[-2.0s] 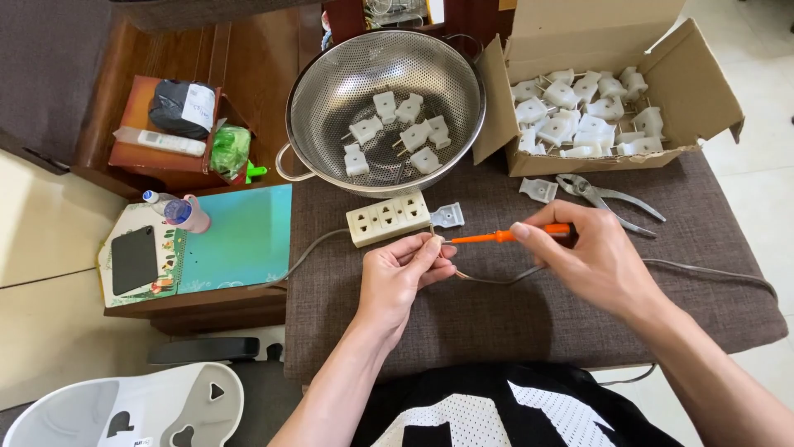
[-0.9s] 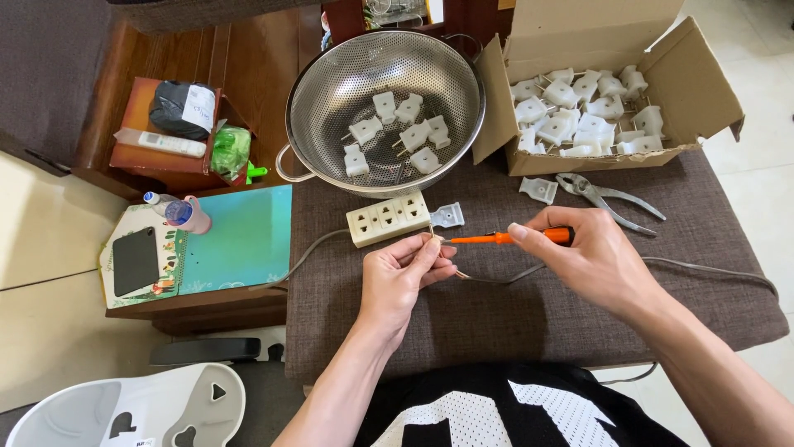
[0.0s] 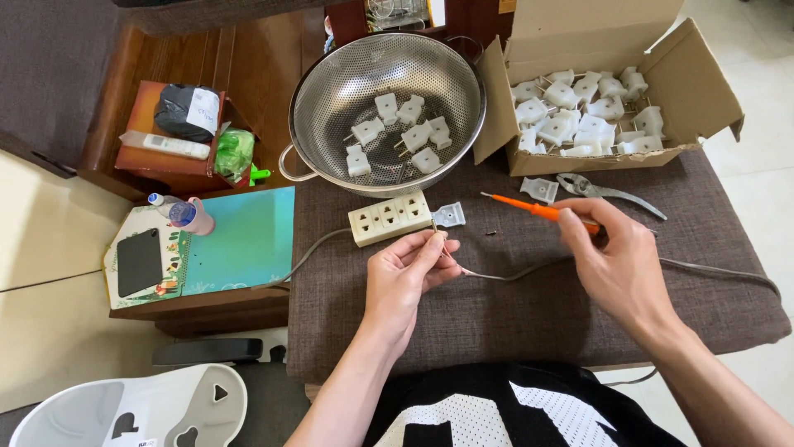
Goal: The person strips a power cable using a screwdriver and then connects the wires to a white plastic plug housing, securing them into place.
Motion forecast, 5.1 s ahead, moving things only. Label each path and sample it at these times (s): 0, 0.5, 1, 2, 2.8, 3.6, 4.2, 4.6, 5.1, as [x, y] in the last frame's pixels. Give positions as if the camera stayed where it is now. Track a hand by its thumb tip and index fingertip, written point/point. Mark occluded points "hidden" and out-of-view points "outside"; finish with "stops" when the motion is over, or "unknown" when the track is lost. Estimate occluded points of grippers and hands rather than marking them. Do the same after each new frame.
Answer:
orange screwdriver: [538, 210] [524, 217] [507, 231] [503, 241] [514, 235] [534, 215] stops
grey power cable: [533, 268] [531, 266] [528, 263] [528, 271] [532, 274] [504, 267] [599, 274] [604, 293] [597, 293]
brass plug pin: [435, 227] [440, 219] [435, 223] [430, 231] [443, 229] [434, 214] [457, 223] [459, 195] [436, 193]
left hand: [441, 238]/[448, 234] [445, 227]/[445, 221] [442, 235]/[444, 227] [437, 241]/[441, 238] [447, 240]/[450, 233] [442, 230]/[441, 216] [472, 238]/[470, 233] [474, 239]/[469, 221] [445, 222]/[444, 208]
right hand: [567, 215]/[548, 217] [542, 235]/[538, 216] [539, 222]/[519, 226] [525, 240]/[512, 238] [529, 229]/[523, 227] [513, 235]/[509, 219] [478, 257]/[462, 264] [477, 255]/[463, 265] [462, 254]/[442, 256]

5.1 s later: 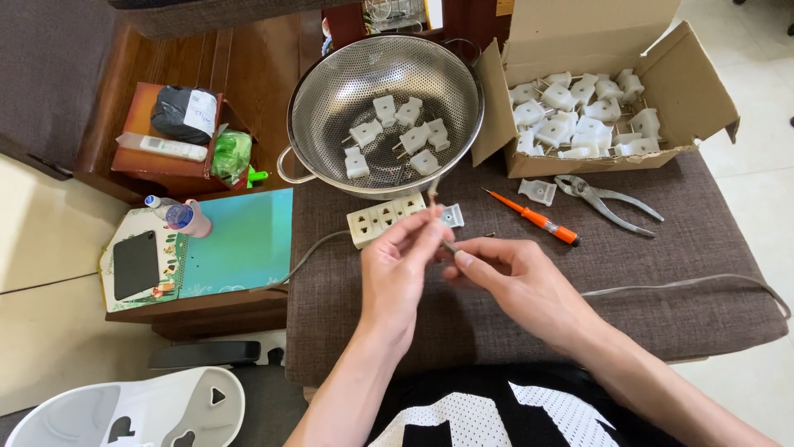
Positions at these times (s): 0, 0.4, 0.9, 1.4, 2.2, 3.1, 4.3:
grey power cable: [593, 293] [519, 321] [514, 329] [520, 333] [605, 260] [603, 290] [523, 298]
brass plug pin: [433, 194] [469, 241] [468, 263] [465, 233] [460, 181] [434, 192] [481, 200]
left hand: [442, 223]/[441, 209] [461, 263]/[460, 251] [472, 279]/[470, 268] [475, 293]/[470, 283] [458, 207]/[451, 195] [459, 214]/[461, 204] [470, 233]/[479, 235]
right hand: [459, 255]/[439, 257] [468, 246]/[458, 229] [491, 270]/[485, 267] [494, 269]/[490, 276] [481, 234]/[470, 230] [464, 256]/[458, 261] [487, 225]/[487, 229]

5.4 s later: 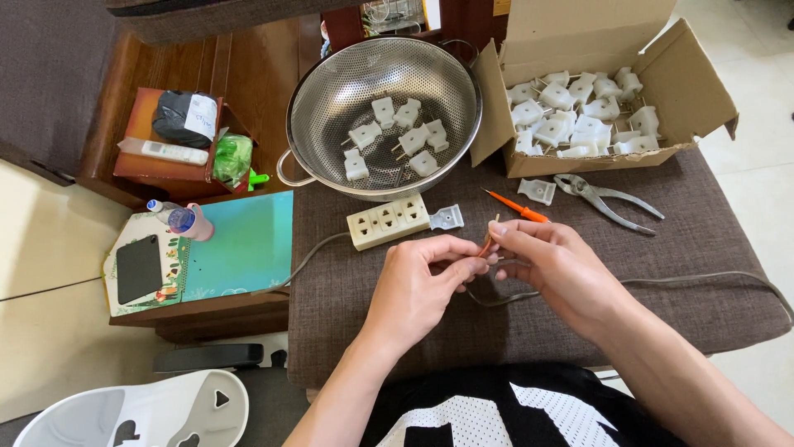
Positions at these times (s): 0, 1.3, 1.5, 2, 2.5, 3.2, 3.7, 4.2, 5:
grey power cable: [521, 296] [494, 312] [494, 315] [494, 320] [493, 320] [480, 318] [480, 311] stops
brass plug pin: [495, 223] [470, 251] [474, 257] [471, 250] [474, 252] [454, 244] [445, 235] stops
brass plug pin: [447, 254] [447, 254] [447, 254] [447, 254] [447, 254] hidden hidden hidden [472, 263]
left hand: [480, 263]/[485, 253] [467, 283]/[465, 277] [469, 287]/[467, 280] [463, 282]/[465, 277] [468, 286]/[467, 279] [454, 276]/[456, 277] [452, 266]/[453, 268] [450, 254]/[449, 256] [451, 255]/[449, 254]
right hand: [490, 228]/[480, 245] [479, 270]/[481, 283] [477, 269]/[486, 296] [473, 275]/[472, 283] [477, 268]/[485, 297] [461, 277]/[459, 270] [460, 268]/[458, 262] [465, 254]/[463, 252] [461, 268]/[458, 261]

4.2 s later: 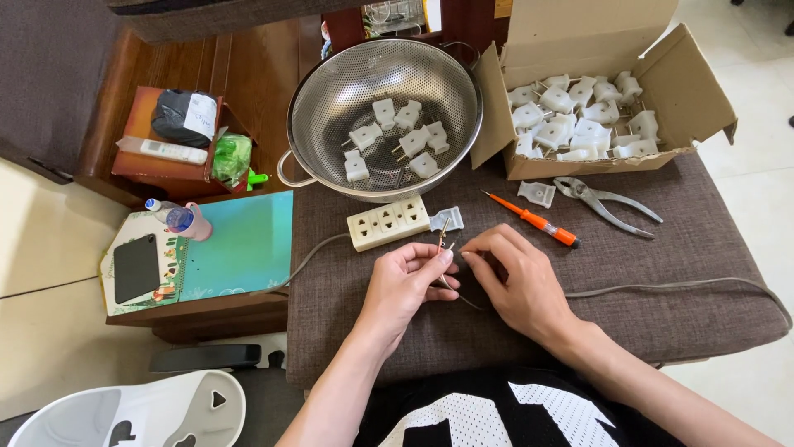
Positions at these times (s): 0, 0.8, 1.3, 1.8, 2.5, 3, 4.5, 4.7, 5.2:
grey power cable: [484, 309] [482, 310] [494, 310] [500, 307] [500, 306] [495, 303] [581, 280] stops
brass plug pin: hidden [474, 263] [470, 266] [471, 262] [470, 260] [463, 258] [457, 256] hidden hidden
right hand: [466, 254]/[464, 252] [462, 267]/[459, 260] [468, 275]/[465, 267] [468, 273]/[465, 264] [466, 270]/[461, 262] [466, 270]/[466, 260] [464, 266]/[465, 256] [467, 263]/[464, 260] [470, 263]/[463, 262]

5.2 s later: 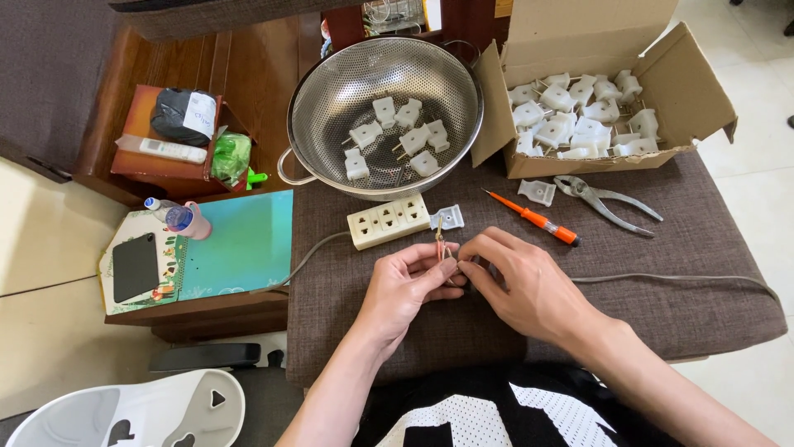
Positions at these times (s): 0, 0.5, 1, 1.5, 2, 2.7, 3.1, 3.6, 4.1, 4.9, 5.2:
grey power cable: [581, 279] [580, 280] [581, 281] [576, 278] [577, 277] [577, 277] [586, 274] [511, 271] [517, 290] stops
brass plug pin: [439, 228] [441, 230] [444, 231] [441, 233] [446, 234] [446, 232] [463, 223] [461, 195] [477, 202] [485, 207] [486, 208]
left hand: [455, 261]/[457, 246] [453, 260]/[458, 247] [457, 263]/[459, 248] [454, 261]/[456, 247] [457, 263]/[461, 249] [459, 264]/[460, 248] [469, 260]/[469, 241] [462, 227]/[466, 212] [482, 229]/[480, 221] [485, 234]/[486, 231] [485, 234]/[486, 231]
right hand: [468, 264]/[461, 262] [468, 264]/[465, 265] [467, 265]/[467, 269] [464, 266]/[465, 271] [464, 268]/[471, 281] [467, 267]/[465, 268] [472, 259]/[466, 253] [487, 225]/[483, 215] [515, 195]/[502, 195] [506, 199]/[498, 197] [502, 202]/[494, 200]

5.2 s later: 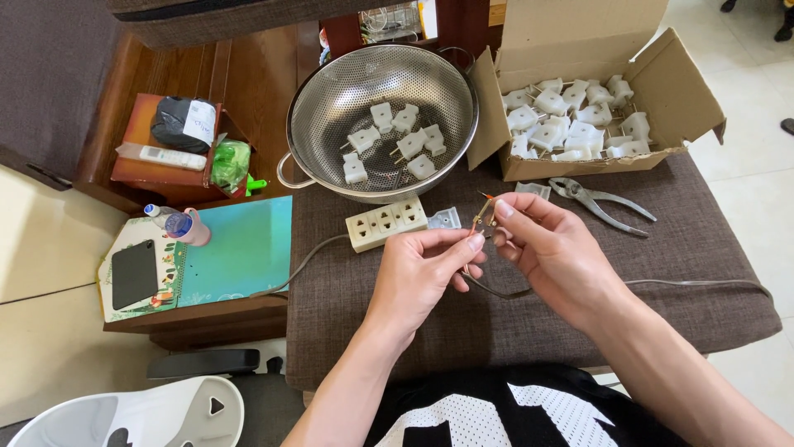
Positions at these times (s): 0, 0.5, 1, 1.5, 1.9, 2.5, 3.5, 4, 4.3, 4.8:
grey power cable: [514, 294] [514, 295] [515, 295] [518, 299] [518, 298] [518, 303] [518, 299] [515, 297] [509, 311] [510, 312]
brass plug pin: [483, 211] [482, 212] [481, 212] [481, 215] [478, 214] [474, 222] [470, 224] [466, 229] [461, 243] [457, 248]
brass plug pin: [494, 220] [495, 214] [492, 219] [491, 225] [490, 223] [484, 229] [477, 235] [477, 239] [466, 246] [463, 249]
left hand: [482, 237]/[483, 234] [483, 239]/[483, 237] [480, 239]/[483, 236] [482, 241]/[482, 238] [478, 237]/[481, 239] [476, 243]/[477, 244] [470, 244]/[471, 243] [472, 244]/[472, 245] [467, 256]/[469, 255] [465, 259]/[469, 259]
right hand: [498, 206]/[491, 204] [503, 201]/[496, 202] [499, 208]/[495, 206] [496, 209]/[494, 207] [497, 212]/[496, 211] [493, 220]/[494, 217] [487, 232]/[489, 224] [482, 237]/[482, 227] [471, 251]/[472, 242] [470, 247]/[466, 242]

